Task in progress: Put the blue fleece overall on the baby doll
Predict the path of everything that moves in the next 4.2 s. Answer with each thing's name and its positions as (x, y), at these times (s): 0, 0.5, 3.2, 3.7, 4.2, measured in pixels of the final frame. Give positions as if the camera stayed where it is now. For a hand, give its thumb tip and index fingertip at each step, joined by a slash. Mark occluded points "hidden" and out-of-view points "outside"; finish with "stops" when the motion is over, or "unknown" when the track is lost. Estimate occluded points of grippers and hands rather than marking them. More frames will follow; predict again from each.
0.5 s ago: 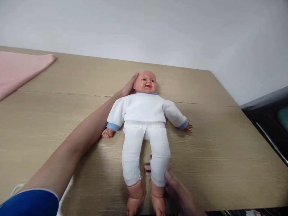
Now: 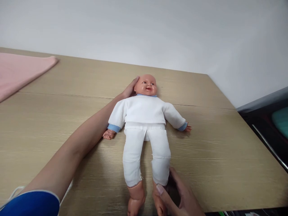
right hand: (158, 182)/(154, 168) (156, 183)/(156, 176) (188, 210)/(179, 203) unknown

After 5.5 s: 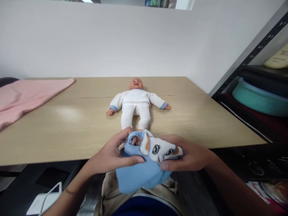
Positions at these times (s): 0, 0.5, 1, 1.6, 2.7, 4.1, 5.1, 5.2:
blue fleece overall: (145, 162) (149, 161) (150, 163) (142, 155) (136, 145) (140, 137) (145, 128) (145, 129)
left hand: (143, 160)/(140, 144) (142, 150)/(147, 145) (132, 162)/(141, 156) (120, 168)/(143, 153) (126, 138)/(122, 137) (124, 133)/(125, 128) (133, 108)/(131, 106) (142, 113)/(139, 109)

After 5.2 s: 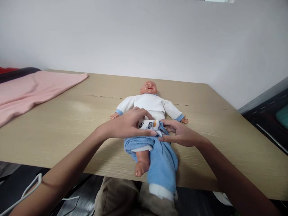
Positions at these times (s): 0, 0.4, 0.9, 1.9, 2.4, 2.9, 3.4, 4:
blue fleece overall: (154, 151) (157, 148) (157, 149) (160, 144) (158, 139) (157, 137) (159, 137) (161, 146)
left hand: (154, 131)/(150, 123) (159, 132)/(164, 130) (156, 141)/(158, 143) (143, 141)/(152, 137) (155, 129)/(153, 131) (149, 131)/(159, 132) (157, 129)/(160, 131) (161, 139)/(163, 134)
right hand: (157, 139)/(153, 129) (169, 138)/(163, 136) (171, 149)/(160, 146) (176, 143)/(164, 142) (177, 148)/(156, 140) (173, 139)/(167, 138) (165, 125)/(167, 129) (165, 140)/(167, 132)

